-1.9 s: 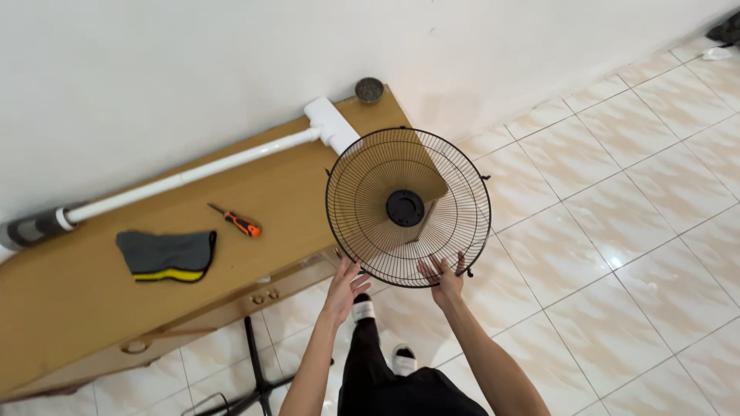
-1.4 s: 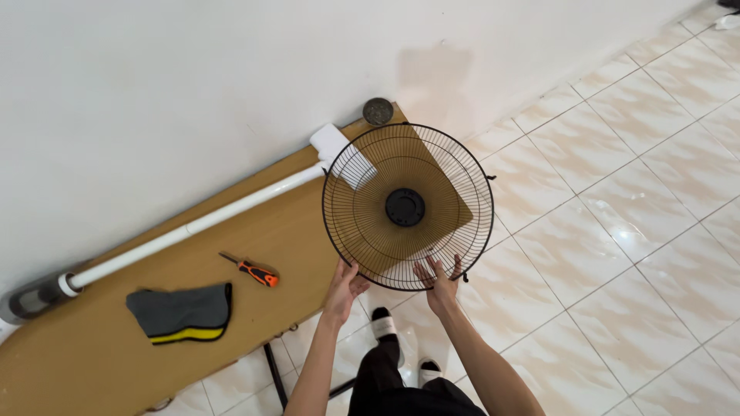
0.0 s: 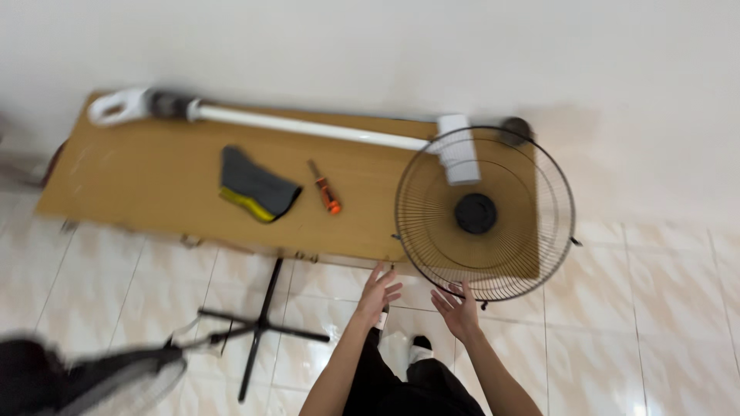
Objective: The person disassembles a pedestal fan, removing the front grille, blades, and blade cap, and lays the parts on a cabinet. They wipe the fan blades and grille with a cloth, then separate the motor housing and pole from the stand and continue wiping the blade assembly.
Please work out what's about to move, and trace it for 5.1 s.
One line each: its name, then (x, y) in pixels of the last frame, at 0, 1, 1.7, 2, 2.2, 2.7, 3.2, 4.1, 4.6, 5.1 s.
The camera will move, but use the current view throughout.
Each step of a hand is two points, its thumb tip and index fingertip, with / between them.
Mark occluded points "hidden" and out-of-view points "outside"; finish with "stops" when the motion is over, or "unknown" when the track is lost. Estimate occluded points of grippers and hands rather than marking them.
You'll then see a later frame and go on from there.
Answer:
left hand: (395, 268)/(382, 257) (290, 366)/(296, 352) (233, 391)/(245, 373) (261, 366)/(273, 351) (287, 343)/(299, 332) (373, 301)/(382, 295) (435, 301)/(443, 300) (453, 353)/(459, 356) (450, 350)/(456, 353) (437, 329)/(445, 328)
right hand: (467, 273)/(446, 279) (322, 331)/(321, 328) (261, 375)/(264, 369) (286, 354)/(287, 348) (315, 338)/(316, 331) (401, 304)/(399, 296) (462, 321)/(461, 312) (471, 396)/(469, 386) (469, 389)/(466, 381) (474, 361)/(473, 353)

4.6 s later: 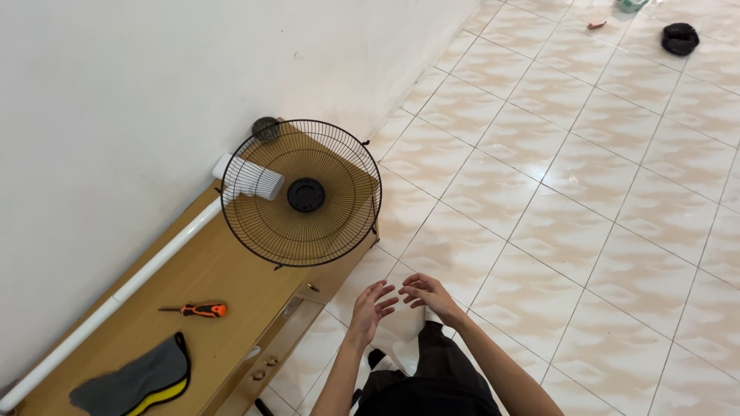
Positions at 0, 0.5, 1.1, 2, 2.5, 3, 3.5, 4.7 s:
left hand: (378, 284)/(386, 282) (360, 285)/(366, 279) (316, 379)/(321, 367) outside outside outside outside outside
right hand: (408, 287)/(404, 285) (390, 270)/(387, 267) (361, 342)/(358, 337) outside outside outside outside outside

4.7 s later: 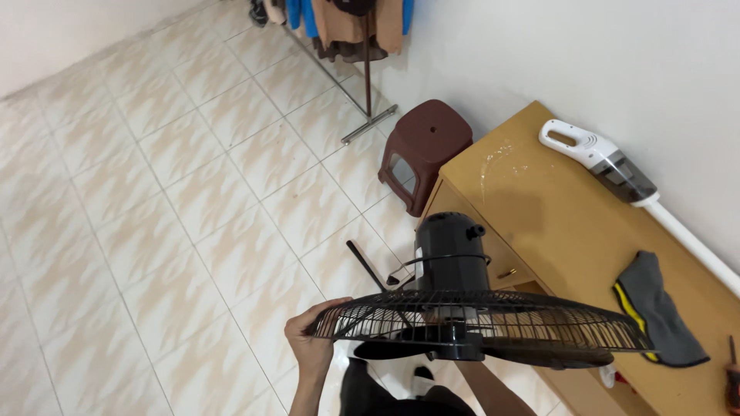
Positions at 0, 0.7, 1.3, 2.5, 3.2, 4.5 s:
black pedestal fan: (453, 295) (516, 396) outside outside outside outside
black three-blade fan propeller: (457, 343) outside outside outside outside outside
left hand: (338, 307)/(342, 299) (409, 303)/(423, 297) outside outside outside outside
right hand: (418, 320)/(432, 298) (458, 379)/(483, 381) outside outside outside outside

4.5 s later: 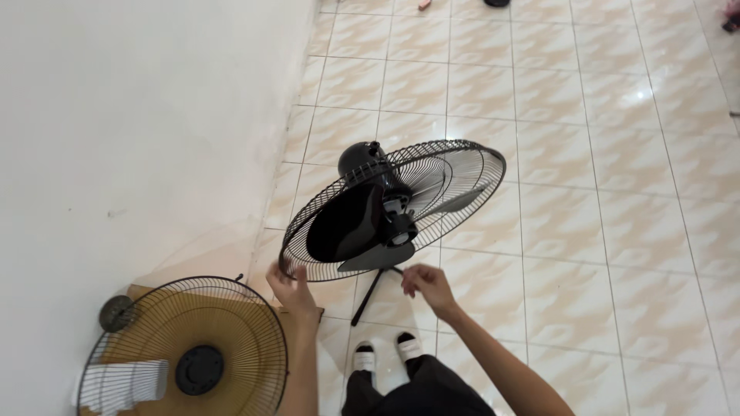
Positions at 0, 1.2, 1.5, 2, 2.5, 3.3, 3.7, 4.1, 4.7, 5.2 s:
left hand: (300, 266)/(280, 262) (381, 243)/(380, 239) (383, 245)/(382, 235) (388, 252)/(384, 237) (387, 249)/(379, 235) (388, 247)/(386, 237) (390, 245)/(385, 233) (391, 245)/(385, 232) (390, 246)/(387, 237) (391, 247)/(387, 239)
right hand: (409, 271)/(403, 276) (394, 232)/(393, 248) (391, 239)/(400, 247) (398, 237)/(399, 250) (412, 229)/(399, 253) (395, 248)/(412, 234) (411, 233)/(408, 245) (410, 253)/(413, 239) (409, 253)/(417, 237) (403, 249)/(417, 236)

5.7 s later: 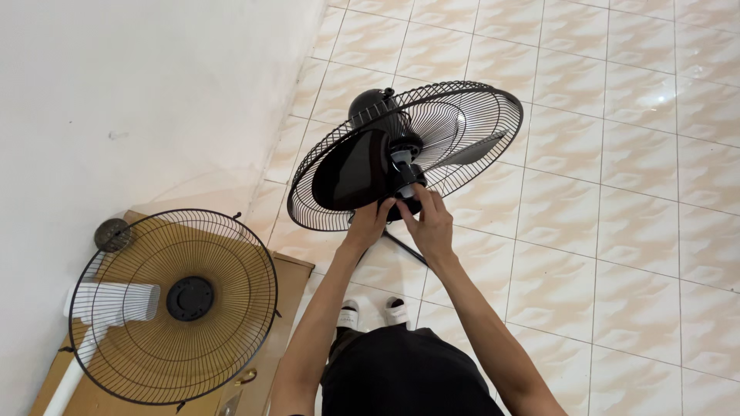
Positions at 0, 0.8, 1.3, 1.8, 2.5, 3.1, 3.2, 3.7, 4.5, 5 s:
small translucent white blade cap: (407, 191) (410, 189) (410, 193) (346, 244) (203, 310) (213, 261) (212, 264) (208, 269) stops
left hand: (391, 200)/(389, 191) (392, 198)/(388, 189) (392, 196)/(388, 184) (343, 246)/(339, 232) (217, 302)/(190, 298) (229, 261)/(205, 249) (230, 264)/(205, 250) (263, 260)/(251, 257) (396, 199)/(387, 195) (393, 198)/(385, 193)
right hand: (401, 204)/(415, 186) (424, 185)/(401, 199) (420, 188)/(413, 211) (350, 252)/(349, 258) (295, 298)/(296, 285) (341, 291)/(349, 286) (345, 293)/(354, 288) (399, 234)/(403, 232) (406, 195)/(418, 181) (405, 190)/(421, 176)

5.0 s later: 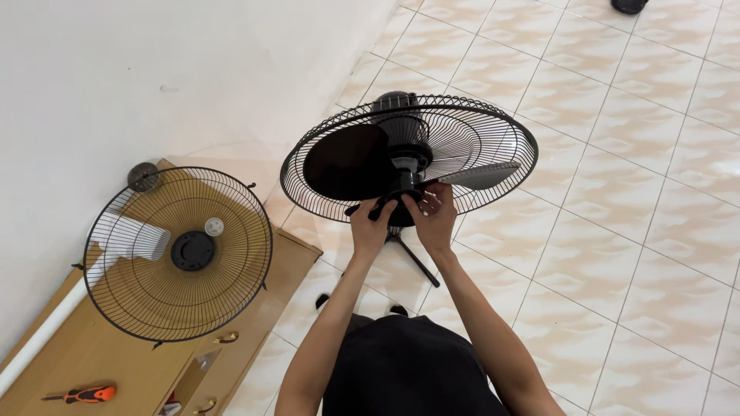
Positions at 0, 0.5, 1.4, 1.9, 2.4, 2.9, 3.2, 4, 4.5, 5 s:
black three-blade fan propeller: (405, 198) (401, 200) (399, 214) (396, 213) (397, 224) (366, 256) (291, 296) outside outside outside
left hand: (393, 202)/(388, 195) (389, 204)/(387, 193) (388, 222)/(388, 211) (388, 223)/(389, 212) (387, 232)/(387, 218) (364, 270)/(357, 265) (298, 307)/(296, 303) outside outside outside
right hand: (406, 197)/(426, 186) (402, 199)/(426, 198) (406, 214)/(422, 216) (405, 221)/(419, 225) (405, 231)/(419, 233) (379, 260)/(393, 252) (313, 292)/(321, 277) outside outside outside

